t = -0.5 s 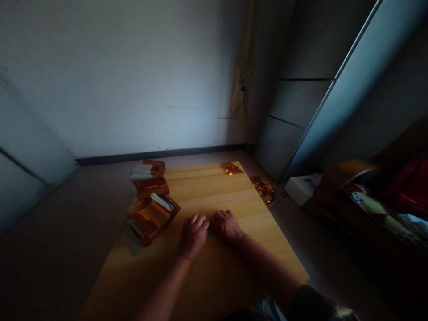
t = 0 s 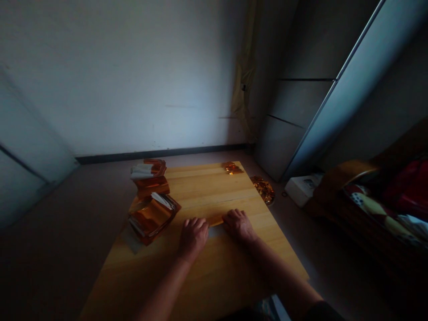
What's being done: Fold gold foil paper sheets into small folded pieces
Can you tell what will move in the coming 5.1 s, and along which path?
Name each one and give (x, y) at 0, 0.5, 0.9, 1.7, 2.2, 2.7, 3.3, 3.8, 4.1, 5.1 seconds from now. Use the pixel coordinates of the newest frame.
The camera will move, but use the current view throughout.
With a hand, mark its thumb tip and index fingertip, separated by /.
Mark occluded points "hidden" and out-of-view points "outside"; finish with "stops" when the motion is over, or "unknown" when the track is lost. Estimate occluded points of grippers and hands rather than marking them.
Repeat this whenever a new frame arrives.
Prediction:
gold foil paper sheet with white backing: (215, 225) (212, 224) (212, 225) (210, 218) (214, 219) (214, 218) stops
left hand: (207, 226)/(208, 228) (205, 227)/(209, 227) (203, 230)/(210, 224) (201, 220)/(206, 217) (210, 226)/(213, 223) (212, 223)/(212, 223) (209, 225)/(212, 226) (208, 231)/(216, 225) (206, 232)/(214, 227) (209, 233)/(215, 223)
right hand: (223, 223)/(223, 221) (218, 216)/(216, 217) (213, 219)/(219, 213) (219, 220)/(216, 222) (218, 227)/(214, 220) (217, 222)/(216, 219) (219, 220)/(218, 220) (220, 220)/(218, 220) (219, 220)/(219, 220) (217, 217)/(218, 215)

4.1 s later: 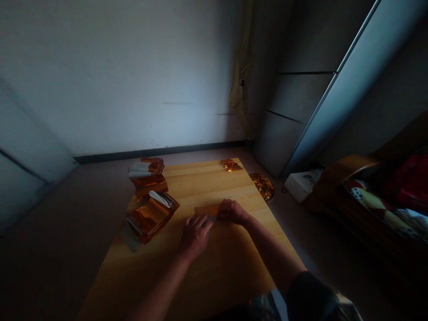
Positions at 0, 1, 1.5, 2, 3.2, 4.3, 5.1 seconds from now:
left hand: (205, 229)/(213, 225) (208, 230)/(214, 220) (212, 225)/(214, 223) (204, 218)/(207, 220) (203, 220)/(209, 220) stops
right hand: (218, 217)/(218, 217) (216, 215)/(217, 212) (219, 208)/(217, 209) (216, 222)/(215, 223) (211, 215)/(213, 209) (212, 218)/(207, 204) (208, 219)/(210, 212)

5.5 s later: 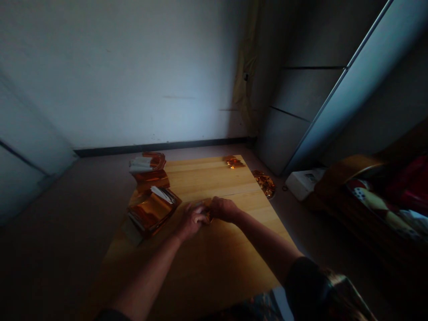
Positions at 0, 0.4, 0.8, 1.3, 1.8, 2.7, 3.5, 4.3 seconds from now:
gold foil paper sheet with white backing: (208, 209) (208, 209) (208, 209) (209, 209) (211, 210) (211, 211) (215, 209) (214, 216)
left hand: (204, 220)/(208, 226) (202, 218)/(208, 219) (205, 219)/(210, 222) (204, 219)/(210, 222) (206, 220)/(214, 220) (206, 219)/(213, 218) stops
right hand: (209, 214)/(210, 209) (208, 214)/(210, 211) (210, 215)/(211, 211) (215, 212)/(215, 210) (220, 214)/(217, 216) (215, 220)/(213, 221) (219, 214)/(217, 214) (218, 210)/(213, 210)

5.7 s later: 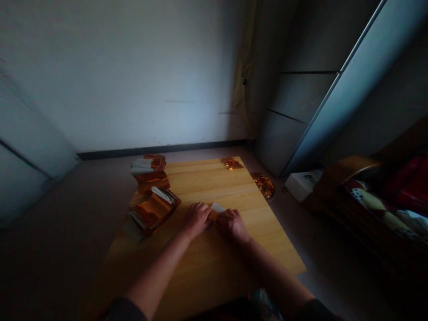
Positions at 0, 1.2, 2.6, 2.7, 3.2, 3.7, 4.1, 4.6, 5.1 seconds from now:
left hand: (210, 220)/(213, 211) (212, 219)/(214, 215) (211, 226)/(219, 215) (211, 227)/(219, 216) (213, 228)/(218, 218) (212, 224)/(214, 219) (208, 218)/(207, 221) (206, 220)/(205, 221) (208, 220)/(210, 214)
right hand: (217, 222)/(219, 225) (222, 218)/(221, 219) (223, 209)/(225, 210) (223, 209)/(225, 210) (227, 210)/(225, 210) (225, 210)/(222, 211) (214, 228)/(213, 229) (217, 225)/(216, 221) (214, 222)/(214, 226)

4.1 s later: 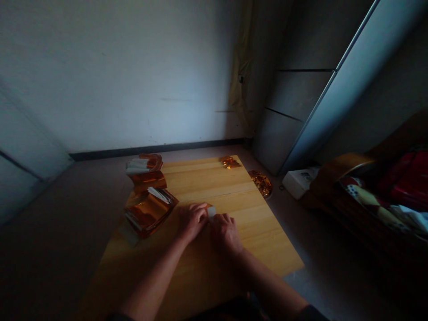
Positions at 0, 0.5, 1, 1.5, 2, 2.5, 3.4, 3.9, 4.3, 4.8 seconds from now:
left hand: (207, 217)/(205, 220) (205, 220)/(204, 220) (206, 219)/(209, 213) (208, 222)/(205, 220) (211, 223)/(209, 212) (209, 219)/(210, 210) (209, 219)/(209, 213) (205, 215)/(205, 216) (203, 218)/(210, 214) (205, 218)/(212, 215)
right hand: (212, 227)/(211, 228) (216, 224)/(215, 220) (213, 221)/(212, 225) (214, 222)/(212, 223) (213, 219)/(212, 216) (211, 216)/(212, 215) (219, 212)/(216, 215) (211, 223)/(211, 225) (217, 212)/(218, 214) (215, 217)/(214, 217)

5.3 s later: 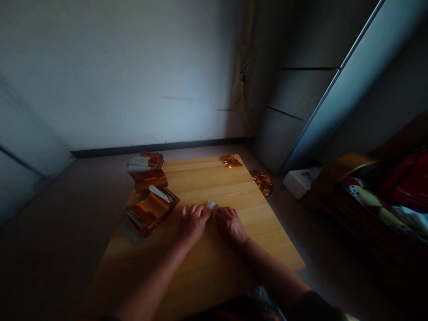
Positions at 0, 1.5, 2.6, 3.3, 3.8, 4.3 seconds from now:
left hand: (205, 218)/(212, 215) (206, 217)/(212, 215) (208, 214)/(207, 211) (210, 216)/(207, 214) (202, 209)/(204, 209) (204, 207)/(205, 206)
right hand: (217, 218)/(213, 213) (215, 216)/(214, 217) (214, 217)/(213, 214) (219, 211)/(217, 216) (221, 206)/(219, 211) (220, 206)/(217, 210)

